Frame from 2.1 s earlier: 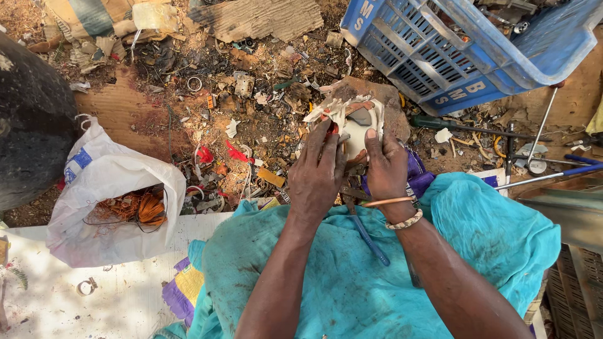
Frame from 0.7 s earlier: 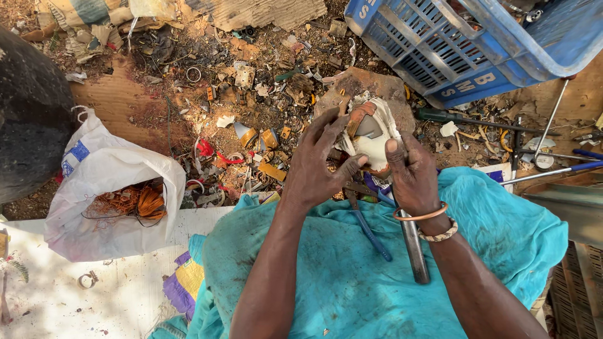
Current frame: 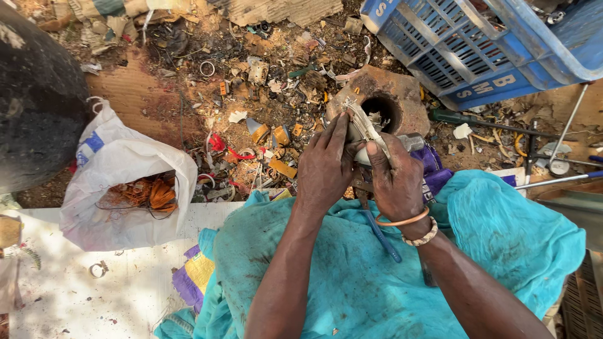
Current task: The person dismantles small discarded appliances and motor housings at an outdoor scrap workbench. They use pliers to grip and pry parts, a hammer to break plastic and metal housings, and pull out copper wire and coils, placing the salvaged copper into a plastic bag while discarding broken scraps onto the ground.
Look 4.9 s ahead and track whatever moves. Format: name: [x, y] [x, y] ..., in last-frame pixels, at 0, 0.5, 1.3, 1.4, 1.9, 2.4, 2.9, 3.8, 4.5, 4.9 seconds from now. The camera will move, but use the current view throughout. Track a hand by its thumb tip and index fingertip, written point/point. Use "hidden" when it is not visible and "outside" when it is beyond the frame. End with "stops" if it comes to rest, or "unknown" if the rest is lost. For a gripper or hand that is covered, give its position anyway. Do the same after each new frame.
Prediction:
white plastic yoke with copper coils: [362, 132] [350, 135] [322, 142] [317, 144] [319, 139] [311, 137] [249, 142] [256, 136] [238, 133] [249, 130]
long green-handled screwdriver: [485, 123] [485, 123] [485, 123] [495, 122] [497, 135] [459, 225] [310, 147] [325, 162] [335, 102] [334, 159]
large curved ferrite core piece with tape: [361, 119] [347, 119] [313, 129] [307, 130] [310, 128] [302, 121] [227, 134] [236, 127] [216, 126] [226, 122]
left hand: [355, 148]/[345, 113] [295, 121]/[313, 111] [298, 107]/[320, 98] [297, 107]/[318, 98] [290, 101]/[307, 95] [273, 118]/[289, 104] [212, 132]/[226, 108] [206, 132]/[221, 102] [201, 146]/[208, 112] [210, 148]/[224, 119]
right hand: [367, 143]/[369, 133] [383, 142]/[370, 128] [457, 102]/[464, 103] [462, 106]/[462, 105] [509, 117]/[509, 124] [471, 309]/[479, 282] [341, 183]/[337, 162] [338, 176]/[334, 164] [346, 158]/[360, 142] [347, 174]/[353, 162]

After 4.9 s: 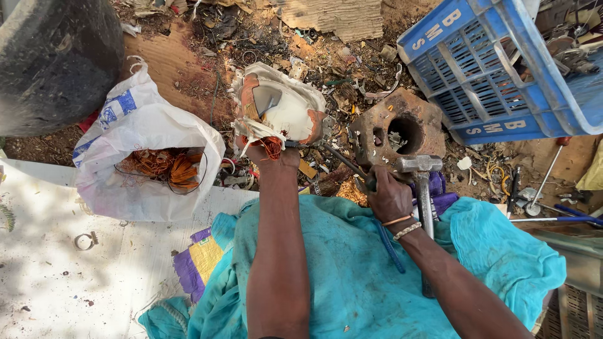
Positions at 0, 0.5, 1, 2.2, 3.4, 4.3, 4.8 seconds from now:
white plastic yoke with copper coils: [280, 111] [301, 111] [325, 122] [338, 126] [339, 145] [337, 157] [339, 147]
long green-handled screwdriver: [351, 165] outside [445, 143] [465, 195] [443, 203] [391, 232] [401, 244]
large curved ferrite core piece with tape: [257, 97] [278, 97] [313, 111] [335, 114] [348, 134] stops
left hand: [233, 122]/[254, 95] [247, 110]/[264, 81] [276, 96]/[295, 82] [301, 100]/[319, 99] [333, 102]/[329, 111] [349, 153]/[347, 138] [356, 151]/[345, 144]
right hand: [365, 181]/[374, 170] outside [473, 235]/[477, 206] [527, 251]/[520, 222] [478, 242]/[474, 220] [417, 287]/[418, 262] [416, 219]/[434, 185]

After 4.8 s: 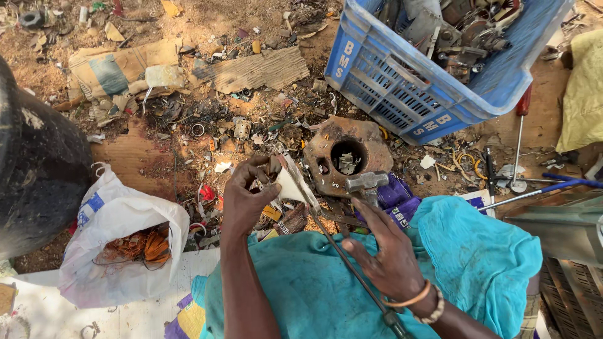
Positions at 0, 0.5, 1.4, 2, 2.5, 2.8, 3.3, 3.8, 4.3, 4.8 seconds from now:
white plastic yoke with copper coils: [290, 181] [312, 166] [233, 112] [204, 115] stops
long green-handled screwdriver: [356, 273] [356, 273] [356, 273] [356, 273] [356, 273] [370, 292] [390, 274] [405, 259] [408, 249] [411, 253]
large curved ferrite core piece with tape: [266, 172] [286, 164] [305, 163] [317, 162] [287, 171] [271, 184] [276, 179] [286, 171] [277, 174] [275, 174]
left hand: [280, 187]/[266, 184] [271, 163]/[290, 150] [284, 169]/[284, 161] [299, 154]/[301, 154] [254, 148]/[275, 141] [250, 149]/[264, 143] [251, 153]/[268, 151] [268, 154]/[274, 141] [258, 157]/[257, 149] [252, 154]/[274, 149]
right hand: [343, 246]/[359, 204] [326, 174]/[321, 172] [295, 104]/[299, 83] [317, 175]/[312, 178] [291, 183]/[296, 148] [313, 214]/[321, 193] [339, 223]/[340, 205] [325, 216]/[313, 185] [333, 221]/[305, 190] [331, 217]/[310, 186]

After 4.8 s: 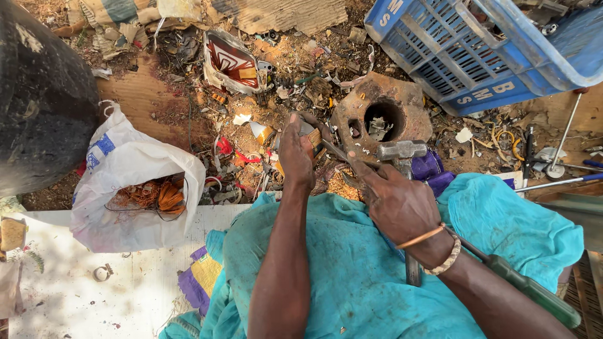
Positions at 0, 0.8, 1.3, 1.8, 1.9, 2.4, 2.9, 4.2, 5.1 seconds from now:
long green-handled screwdriver: [457, 239] [471, 232] [457, 235] [456, 217] [469, 225] [477, 249] [458, 224] [470, 206] [464, 187]
large curved ferrite core piece with tape: [312, 138] [294, 140] [302, 141] [299, 146] [294, 143] [300, 140] [299, 135] [295, 137] [295, 139]
left hand: [290, 114]/[314, 110] [270, 121]/[290, 122] [280, 115]/[303, 118] [275, 124]/[294, 124] [262, 122]/[282, 121] [274, 115]/[300, 118] [280, 116]/[301, 117] [277, 116]/[293, 118] [276, 113]/[292, 121]
right hand: [373, 192]/[355, 157] [375, 223]/[341, 193] [369, 189]/[340, 149] [371, 193]/[339, 162] [370, 208]/[349, 189] [384, 199]/[348, 161] [365, 182]/[330, 148] [367, 178]/[328, 142] [357, 186]/[320, 147]

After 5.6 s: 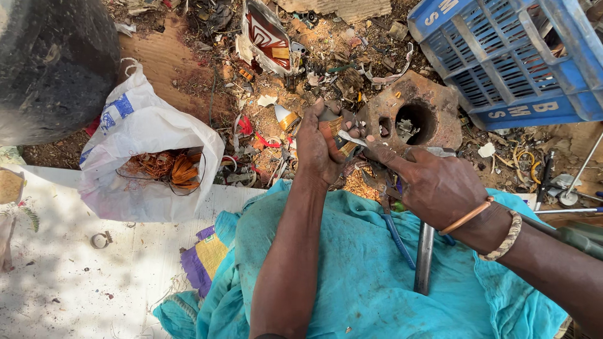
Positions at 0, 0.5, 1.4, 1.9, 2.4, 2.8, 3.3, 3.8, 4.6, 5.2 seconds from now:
white plastic yoke with copper coils: [269, 40] [269, 40] [269, 40] [269, 40] [269, 40] [269, 40] [269, 40] [277, 44] [282, 87] [289, 100]
long green-handled screwdriver: [528, 221] [399, 200] [423, 283] stops
large curved ferrite core piece with tape: [335, 135] [334, 134] [441, 185] [453, 246] [470, 244] [458, 218] hidden hidden hidden hidden
pointed ferrite fragment with yellow tape: [285, 117] [285, 117] [285, 117] [347, 143] [410, 170] [461, 191] hidden hidden hidden hidden
small ferrite fragment with yellow tape: hidden hidden [314, 131] [314, 131] [349, 171] [394, 220] hidden hidden hidden hidden
left hand: [317, 102]/[333, 110] [312, 100]/[332, 107] [437, 155]/[461, 165] [326, 125]/[323, 109] [332, 137]/[322, 123] [436, 222]/[417, 199] [210, 251]/[216, 244] [290, 60]/[265, 71] [288, 107]/[289, 112] [292, 113]/[287, 116]
right hand: [399, 186]/[369, 141] [406, 217]/[391, 186] [421, 228]/[473, 184] [452, 246]/[451, 226] [490, 244]/[479, 225] [496, 199]/[460, 187] [324, 189]/[301, 150] [443, 253]/[452, 237] [529, 210]/[557, 192] [494, 252]/[519, 234]

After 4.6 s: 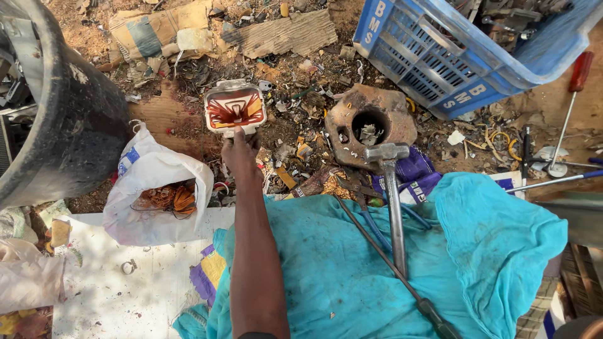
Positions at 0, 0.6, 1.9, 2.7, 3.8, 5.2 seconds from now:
white plastic yoke with copper coils: [236, 108] [236, 117] [268, 129] [309, 114] [339, 138] [317, 152]
yellow taped strip: [286, 178] hidden [173, 106] hidden hidden hidden
steel hammer: [394, 209] [394, 209] [394, 209] [394, 209] [396, 206] [356, 165]
left hand: [240, 123]/[244, 127] [238, 126]/[236, 129] [182, 131]/[162, 125] [288, 125]/[281, 113] [330, 151]/[324, 140] [344, 164]/[335, 157]
right hand: [427, 167]/[443, 147] [429, 216]/[445, 195] [474, 262]/[491, 235] [446, 244]/[451, 228] [388, 208]/[404, 190] [366, 186]/[363, 148]

